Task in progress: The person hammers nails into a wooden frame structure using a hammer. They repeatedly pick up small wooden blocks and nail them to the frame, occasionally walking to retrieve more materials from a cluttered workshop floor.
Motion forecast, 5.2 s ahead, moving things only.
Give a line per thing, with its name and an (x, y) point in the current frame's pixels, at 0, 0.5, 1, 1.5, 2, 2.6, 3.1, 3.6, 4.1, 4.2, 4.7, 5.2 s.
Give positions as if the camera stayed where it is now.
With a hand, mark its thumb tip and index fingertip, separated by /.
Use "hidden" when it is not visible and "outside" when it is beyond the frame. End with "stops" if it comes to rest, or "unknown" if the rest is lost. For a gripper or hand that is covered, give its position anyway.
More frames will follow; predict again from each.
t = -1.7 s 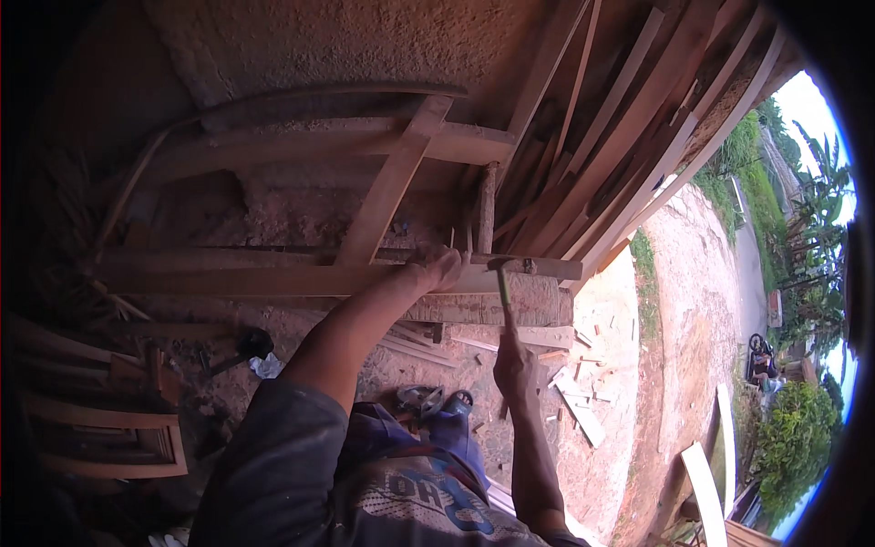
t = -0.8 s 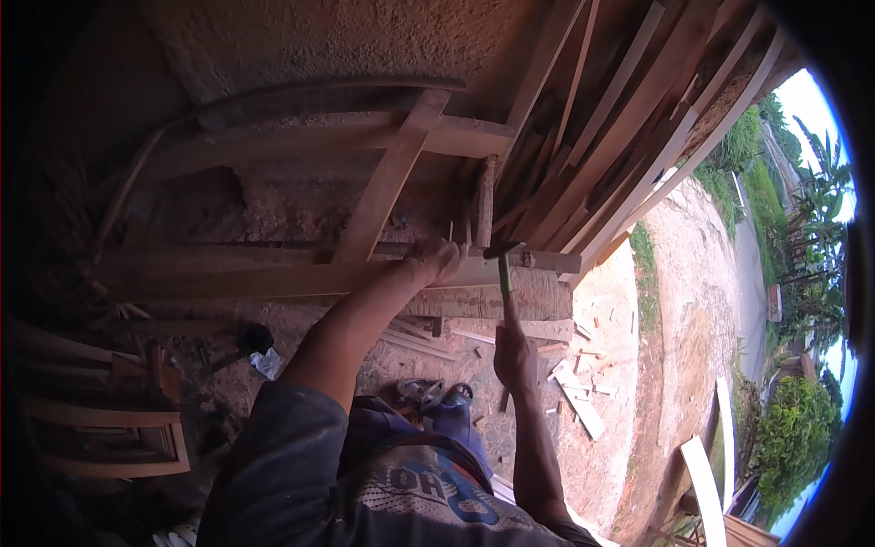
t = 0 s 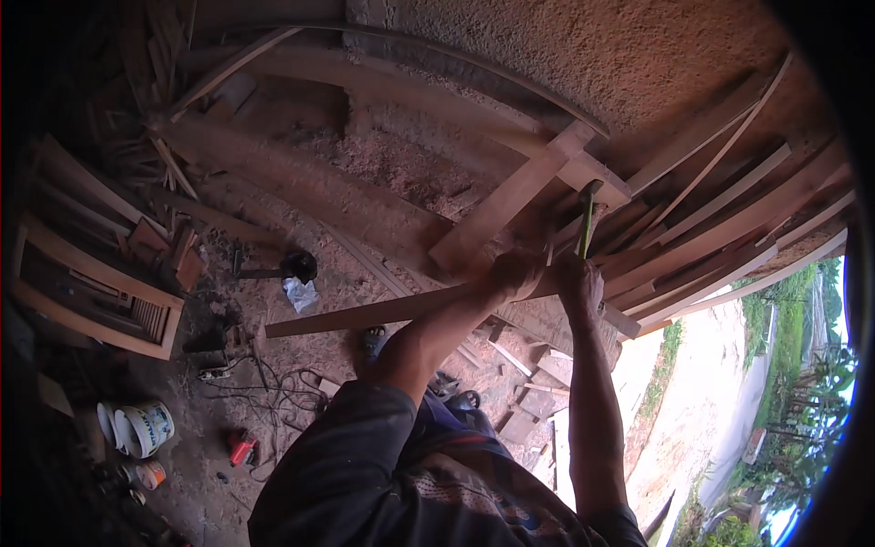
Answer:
green-handled hammer: (585, 230) (577, 228) (571, 215) (622, 278) (632, 296) (618, 298) (617, 301) (619, 310) (619, 314) (620, 315) (619, 306) (622, 317)
long wooden plank with end blocks: (424, 305) (433, 318) (428, 319) (366, 291) (393, 207) (419, 233) (440, 234) (472, 259) (497, 269) (498, 269) (477, 253) (458, 244)
left hand: (541, 268)/(537, 260) (496, 278)/(492, 274) (369, 322)/(377, 323) (347, 275)/(357, 282) (382, 186)/(387, 197) (464, 293)/(471, 278) (512, 303)/(519, 296) (551, 294)/(555, 289) (547, 312)/(557, 301) (547, 310)/(556, 301) (548, 292)/(551, 288) (552, 289)/(553, 283)
right hand: (564, 264)/(564, 263) (563, 267)/(560, 262) (566, 265)/(562, 259) (600, 297)/(599, 297) (603, 307)/(603, 308) (595, 311)/(594, 312) (590, 311)/(587, 311) (592, 325)/(591, 321) (590, 331)/(590, 327) (591, 331)/(591, 327) (594, 324)/(592, 319) (595, 340)/(624, 324)

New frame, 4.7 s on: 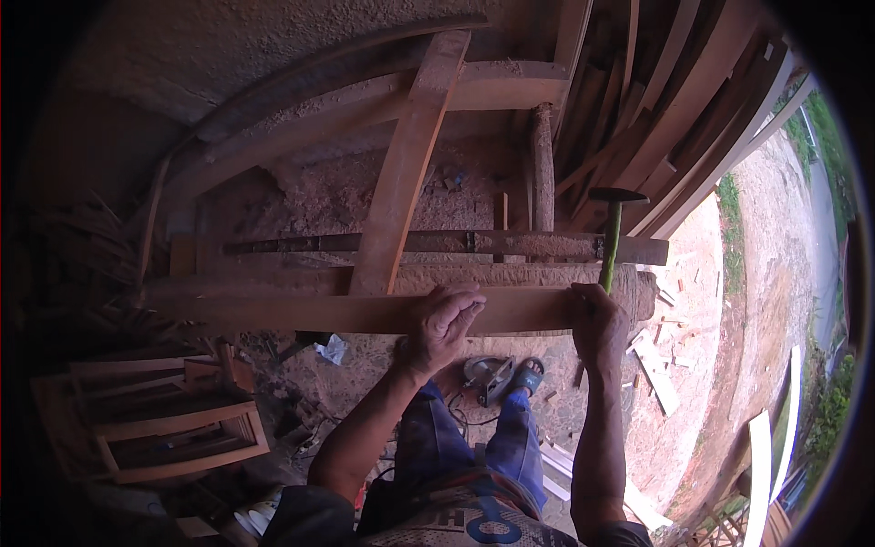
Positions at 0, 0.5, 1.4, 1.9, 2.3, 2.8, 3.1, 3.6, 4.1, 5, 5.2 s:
green-handled hammer: (610, 252) (608, 282) (540, 335) (537, 344) (523, 345) (531, 335) (532, 349) (545, 329) (585, 338) (534, 246) (537, 241)
long wooden plank with end blocks: (362, 313) (344, 312) (328, 306) (328, 306) (330, 303) (329, 305) (327, 306) (330, 308) (333, 298) (362, 311) (357, 311)
left hand: (478, 304)/(479, 298) (488, 290)/(487, 282) (496, 281)/(495, 275) (499, 284)/(499, 277) (500, 284)/(501, 278) (498, 318)/(502, 273) (498, 321)/(503, 275) (503, 321)/(505, 268) (492, 314)/(477, 268) (488, 327)/(472, 288) (488, 329)/(471, 291)
right hand: (580, 297)/(577, 289) (581, 329)/(615, 294) (542, 390)/(549, 355) (543, 391)/(554, 359) (542, 393)/(555, 364) (537, 383)/(549, 348) (542, 399)/(558, 374) (546, 375)/(555, 336) (576, 378)/(594, 351) (555, 246)/(534, 244) (560, 253)/(538, 244)

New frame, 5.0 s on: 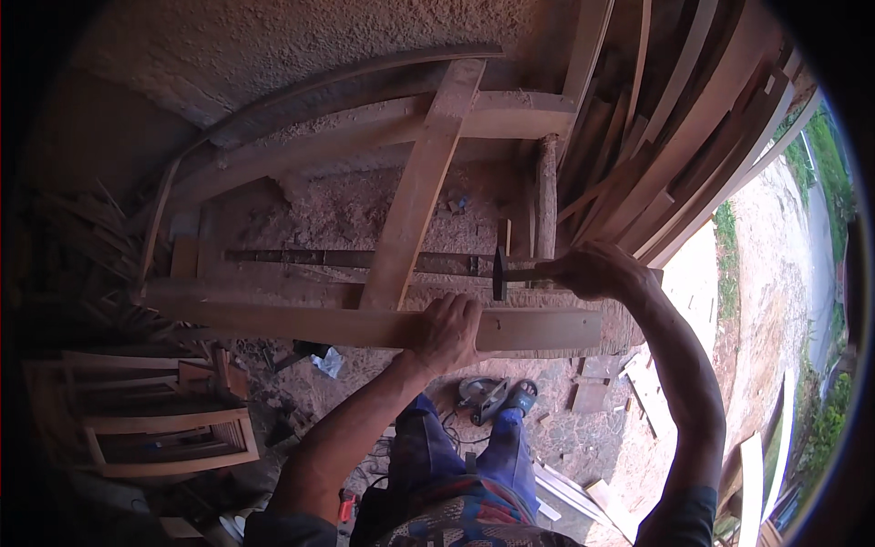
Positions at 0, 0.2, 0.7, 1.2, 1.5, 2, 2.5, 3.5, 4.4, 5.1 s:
green-handled hammer: (536, 273) (539, 270) (543, 260) (556, 251) (549, 252) (543, 374) (521, 346) (546, 355) outside (548, 350)
long wooden plank with end blocks: (369, 328) (365, 328) (349, 324) (340, 315) (339, 314) (345, 309) (342, 312) (342, 305) stops
left hand: (489, 349)/(476, 311) (489, 350)/(475, 314) (453, 319)/(452, 301) (456, 306)/(457, 291) (456, 311)/(457, 292) (457, 304)/(457, 293) (453, 306)/(453, 292) (464, 308)/(462, 281) (459, 304)/(463, 285) (467, 298)/(467, 281)
right hand: (555, 275)/(536, 272) (560, 281)/(540, 272) (560, 300)/(545, 277) (565, 289)/(555, 262) (565, 289)/(558, 261) (572, 368)/(553, 355) (544, 356)/(538, 340) (546, 400)/(552, 368) (595, 518)/(618, 528) (549, 388)/(557, 359)

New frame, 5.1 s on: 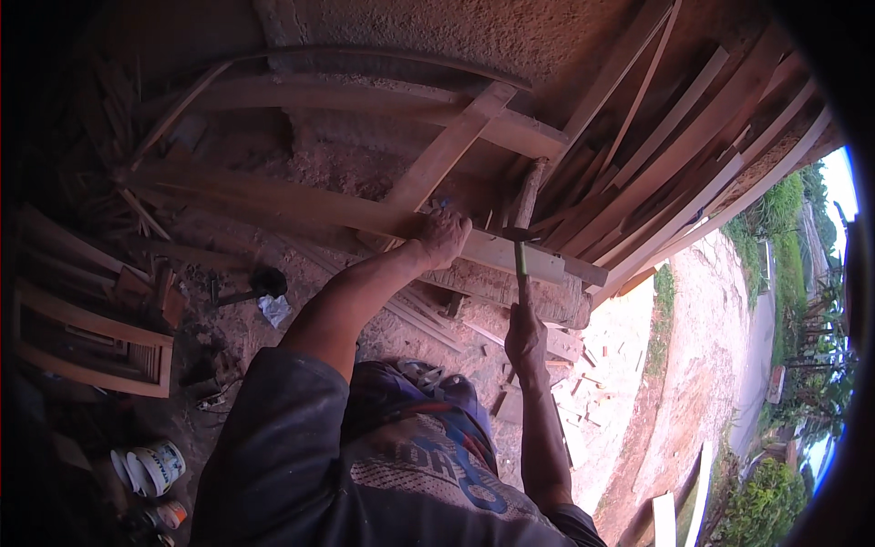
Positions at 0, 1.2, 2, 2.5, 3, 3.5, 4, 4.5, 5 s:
green-handled hammer: (522, 273) (513, 289) (702, 416) (513, 282) (527, 261) (609, 283) (652, 314) (606, 257) (571, 275)
long wooden plank with end blocks: (349, 211) (349, 221) (351, 213) (350, 210) (346, 211) (351, 215) (350, 214) (360, 217) (357, 243)
left hand: (455, 240)/(459, 227) (454, 243)/(460, 226) (453, 246)/(460, 230) (450, 259)/(458, 242) (450, 243)/(460, 220) (461, 259)/(470, 233) (460, 256)/(469, 231) (464, 265)/(465, 233) (423, 268)/(432, 251)
right hand: (516, 312)/(530, 278) (518, 317)/(529, 280) (564, 314)/(593, 279) (525, 319)/(531, 287) (524, 308)/(542, 274) (587, 328)/(613, 303) (579, 333)/(616, 317) (575, 268)/(582, 258) (549, 287)/(550, 280)

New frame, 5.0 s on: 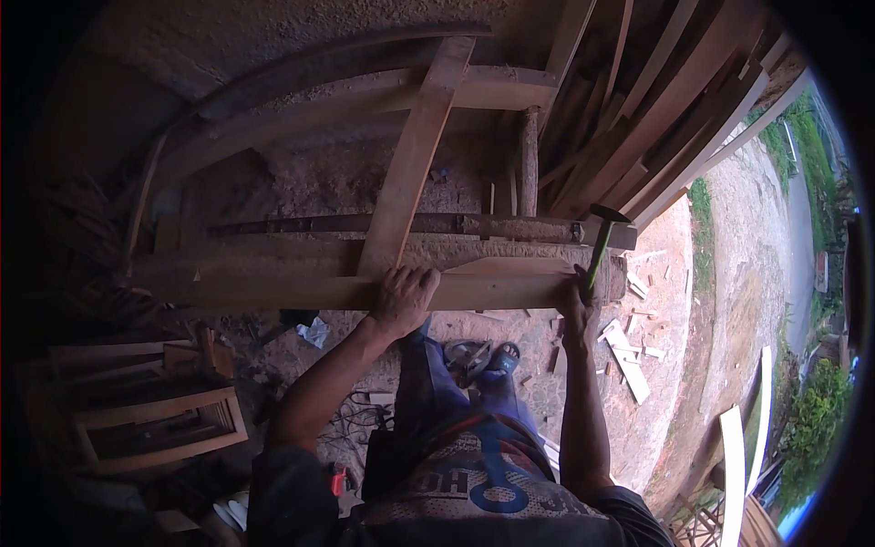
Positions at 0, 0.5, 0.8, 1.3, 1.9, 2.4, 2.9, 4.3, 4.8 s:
green-handled hammer: (597, 256) (604, 290) (592, 265) (595, 257) (584, 243) (597, 251) (568, 267) (548, 290) (528, 284)
long wooden plank with end blocks: (353, 293) (358, 309) (361, 297) (365, 298) (336, 299) (337, 295) (298, 216) (348, 206) (345, 207)
left hand: (430, 294)/(433, 276) (435, 330)/(424, 307) (439, 311)/(427, 289) (438, 311)/(427, 291) (435, 306)/(424, 275) (324, 281)/(309, 293) (288, 195)/(278, 202) (375, 255)/(350, 240) (374, 256)/(357, 240)
right hand: (573, 277)/(575, 264) (571, 307)/(573, 288) (568, 281)/(569, 265) (567, 275)/(570, 255) (565, 263)/(564, 257) (575, 263)/(573, 260) (540, 279)/(545, 273) (526, 298)/(549, 286) (516, 318)/(539, 297)

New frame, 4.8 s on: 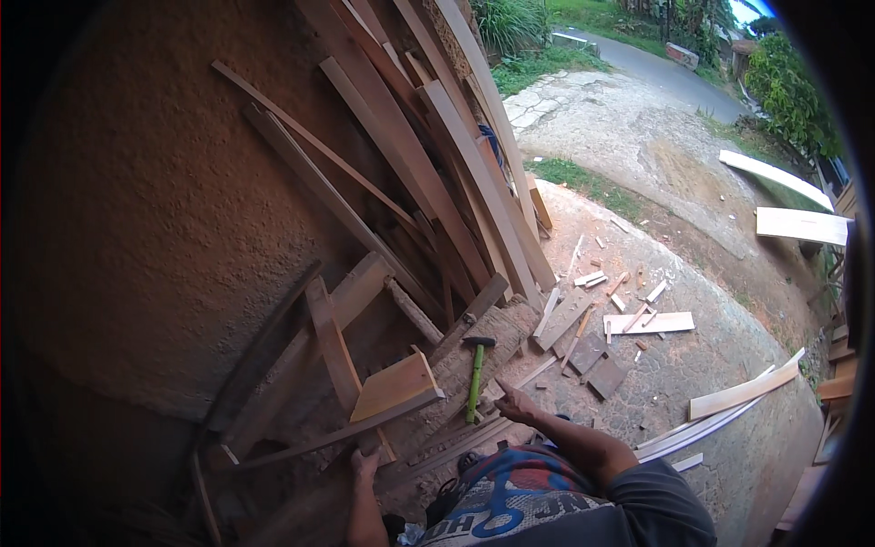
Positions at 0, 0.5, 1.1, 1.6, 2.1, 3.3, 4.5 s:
green-handled hammer: (476, 379) (476, 379) (476, 379) (491, 373) (500, 367) (472, 364) (452, 385)
long wooden plank with end blocks: (342, 432) (345, 431) (347, 430) (347, 430) (333, 434) (334, 400) (334, 400)
left hand: (380, 447)/(365, 447) (378, 461)/(363, 458) (440, 490)/(442, 492) (428, 498)/(433, 497) (400, 389)/(406, 387) (439, 442)/(445, 441) (536, 340)/(507, 318)
right hand: (495, 403)/(499, 376) (603, 449)/(601, 443) (555, 405)/(554, 392) (482, 379)/(488, 349) (497, 379)/(501, 379) (462, 396)/(443, 379) (496, 216)/(506, 197)

